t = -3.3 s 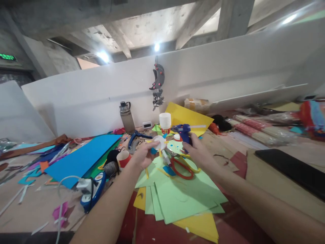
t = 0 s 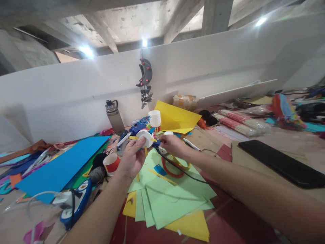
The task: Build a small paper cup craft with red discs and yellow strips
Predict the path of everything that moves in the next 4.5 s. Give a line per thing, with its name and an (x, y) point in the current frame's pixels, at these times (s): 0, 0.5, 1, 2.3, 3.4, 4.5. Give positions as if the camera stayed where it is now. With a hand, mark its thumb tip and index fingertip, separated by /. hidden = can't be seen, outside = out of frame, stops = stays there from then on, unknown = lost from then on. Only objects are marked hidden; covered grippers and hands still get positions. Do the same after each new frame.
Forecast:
right hand: (163, 140)/(162, 141) (180, 133)/(180, 132) (178, 134)/(178, 133) (186, 138)/(185, 136) (191, 132)/(191, 130) (189, 136)/(188, 128)

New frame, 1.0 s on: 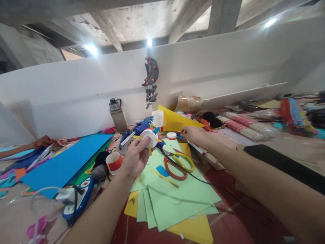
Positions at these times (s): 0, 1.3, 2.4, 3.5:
right hand: (182, 134)/(181, 134) (190, 139)/(189, 137) (195, 133)/(196, 131) (194, 137)/(192, 130)

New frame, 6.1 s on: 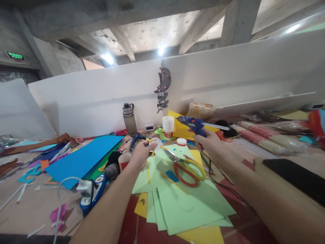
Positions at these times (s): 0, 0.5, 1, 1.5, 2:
blue hot glue gun: (196, 125) (190, 137) (184, 140) stops
right hand: (192, 136)/(195, 136) (185, 146)/(185, 147) (181, 148)/(179, 144) stops

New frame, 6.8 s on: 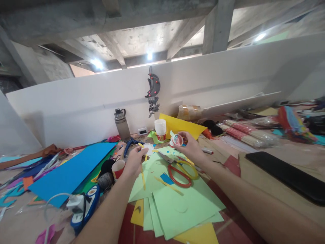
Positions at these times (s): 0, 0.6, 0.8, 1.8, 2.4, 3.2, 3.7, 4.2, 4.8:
short paper cup piece with green tab: (177, 140) (180, 141) (180, 141) (182, 141) (181, 140) (183, 136) (186, 135) (184, 136) (184, 137)
right hand: (174, 145)/(177, 135) (174, 145)/(182, 137) (174, 146)/(182, 137) (176, 144)/(183, 137) (178, 142)/(180, 137) (183, 136)/(183, 135) (186, 133)/(186, 135) (180, 139)/(187, 133) (180, 139)/(186, 134)

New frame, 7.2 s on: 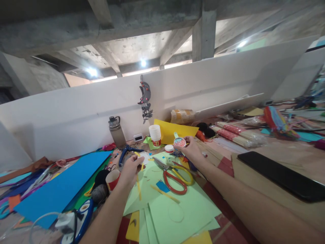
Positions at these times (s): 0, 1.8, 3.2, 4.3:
white paper cup craft with yellow strips: (144, 158) (151, 156) (146, 156) (142, 156)
short paper cup piece with green tab: (180, 143) (184, 146) (179, 150) (185, 149)
left hand: (146, 158)/(142, 159) (150, 159)/(148, 153) (141, 155)/(140, 154) (138, 154)/(137, 154)
right hand: (175, 145)/(183, 140) (178, 148)/(187, 144) (173, 152)/(173, 153) (160, 188)/(159, 188)

